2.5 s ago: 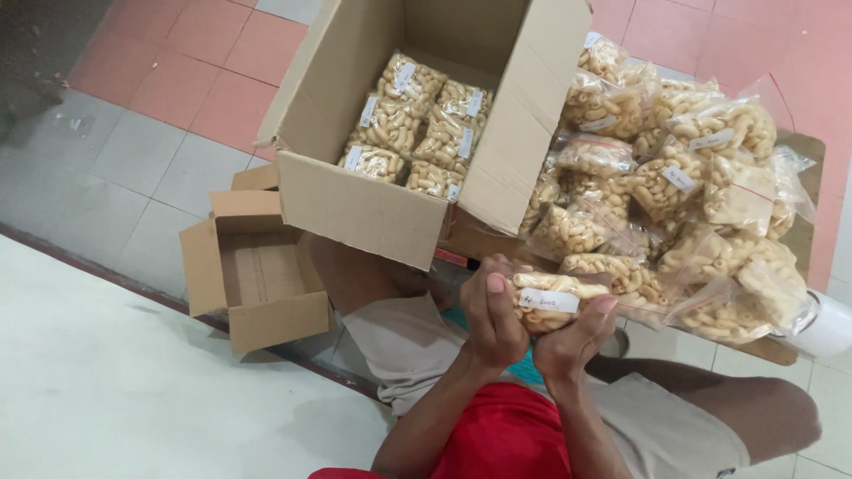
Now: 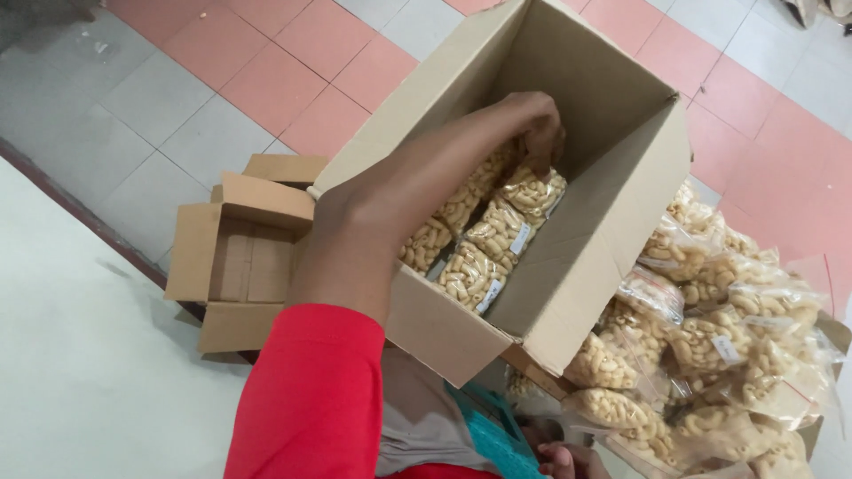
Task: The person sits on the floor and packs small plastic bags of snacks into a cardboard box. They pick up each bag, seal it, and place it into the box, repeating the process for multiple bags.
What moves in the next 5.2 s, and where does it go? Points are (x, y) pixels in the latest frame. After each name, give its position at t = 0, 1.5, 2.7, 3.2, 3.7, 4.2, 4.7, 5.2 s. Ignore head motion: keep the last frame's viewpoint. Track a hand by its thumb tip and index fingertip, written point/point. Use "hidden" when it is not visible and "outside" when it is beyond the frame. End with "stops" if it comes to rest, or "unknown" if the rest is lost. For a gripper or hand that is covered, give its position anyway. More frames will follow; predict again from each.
labeled plastic bag of snacks: (780, 383) (780, 383) (783, 392) outside outside outside outside outside
left hand: (545, 180)/(542, 169) (539, 187)/(538, 146) outside outside outside outside outside outside
right hand: (560, 444)/(549, 451) (574, 465)/(563, 474) (795, 415)/(804, 394) outside outside outside outside outside

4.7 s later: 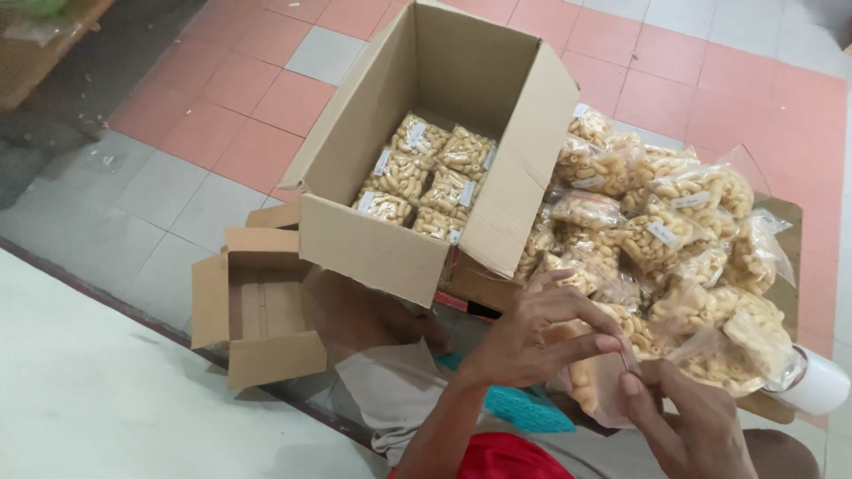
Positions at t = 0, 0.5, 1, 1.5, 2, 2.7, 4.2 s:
labeled plastic bag of snacks: (591, 375) (596, 361) (624, 389) (621, 393) (615, 404) (608, 384) (603, 365)
left hand: (612, 341)/(615, 339) (605, 343)/(605, 337) (635, 349)/(627, 347) (640, 349)/(625, 347) (638, 370)/(588, 371) (615, 373)/(599, 357) (625, 329)/(604, 328)
right hand: (630, 379)/(628, 384) (601, 366)/(619, 366) (630, 359)/(625, 357) (637, 363)/(632, 368) (615, 377)/(616, 386) (612, 374)/(612, 377) (605, 359)/(613, 342)

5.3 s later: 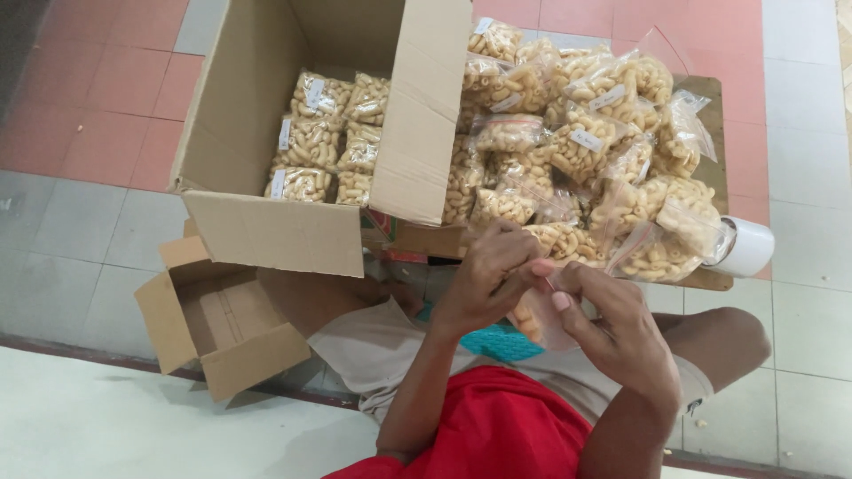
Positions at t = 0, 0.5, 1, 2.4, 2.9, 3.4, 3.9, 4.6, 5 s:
left hand: (553, 277)/(528, 283) (556, 282)/(547, 291) (557, 271)/(556, 270) (571, 288)/(559, 285) (526, 271)/(522, 274) (548, 268)/(533, 270) (549, 261)/(542, 266) (571, 302)/(547, 280) (555, 266)/(544, 269)
right hand: (559, 294)/(570, 310) (555, 293)/(560, 304) (556, 298)/(563, 303) (571, 308)/(564, 295) (549, 312)/(542, 307) (535, 311)/(553, 268) (543, 292)/(544, 286) (568, 299)/(568, 312) (566, 305)/(563, 301)

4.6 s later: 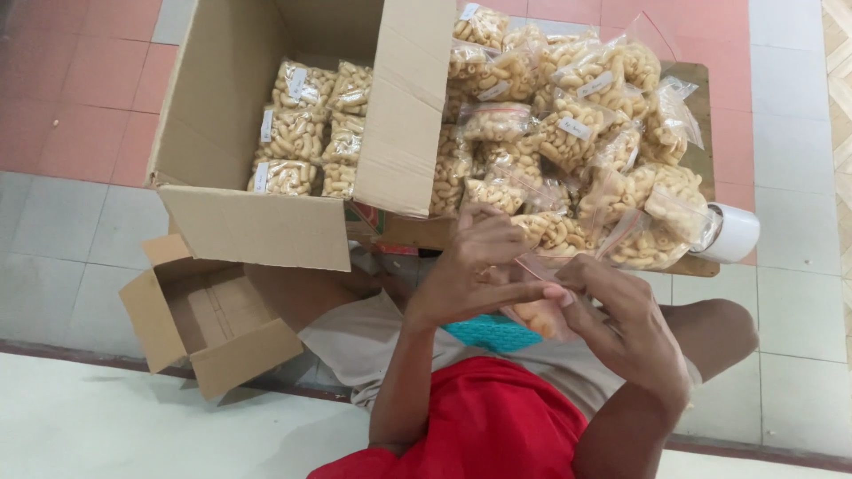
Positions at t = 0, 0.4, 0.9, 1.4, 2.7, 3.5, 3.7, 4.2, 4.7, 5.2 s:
labeled plastic bag of snacks: (539, 306) (531, 289) (506, 267) (535, 302) (508, 278) (546, 282) (548, 288) (561, 302) (536, 292) (506, 257)
left hand: (559, 292)/(535, 270) (542, 256)/(532, 260) (494, 217)/(512, 234) (558, 247)/(549, 255) (486, 230)/(490, 249) (533, 333)/(537, 248) (540, 324)/(533, 260) (551, 347)/(531, 303) (541, 322)/(512, 277) (509, 275)/(470, 244)
right hand: (557, 289)/(557, 302) (555, 295)/(552, 291) (544, 298)/(547, 308) (539, 278)/(549, 279) (569, 311)/(569, 321) (574, 287)/(580, 276) (585, 272)/(594, 262) (564, 250)/(579, 255) (526, 258)/(514, 243) (544, 213)/(504, 250)

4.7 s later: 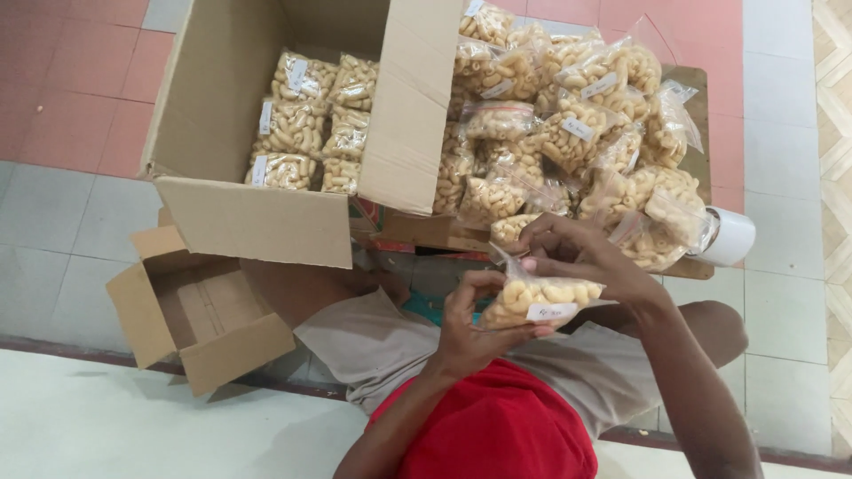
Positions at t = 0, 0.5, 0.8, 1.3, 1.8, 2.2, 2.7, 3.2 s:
labeled plastic bag of snacks: (537, 298) (506, 262) (489, 254) (538, 231) (548, 206) (524, 253) (534, 274) (530, 277)
left hand: (542, 328)/(512, 282) (509, 281)/(471, 248) (490, 274)/(454, 243) (525, 243)/(509, 195) (527, 204)/(512, 167) (490, 265)/(489, 224) (474, 268)/(509, 252) (467, 271)/(511, 253)
right hand: (526, 263)/(515, 248) (546, 218)/(504, 255) (532, 265)/(496, 255) (607, 229)/(581, 204) (637, 237)/(612, 136) (583, 253)/(569, 183) (606, 262)/(554, 251) (591, 309)/(550, 256)

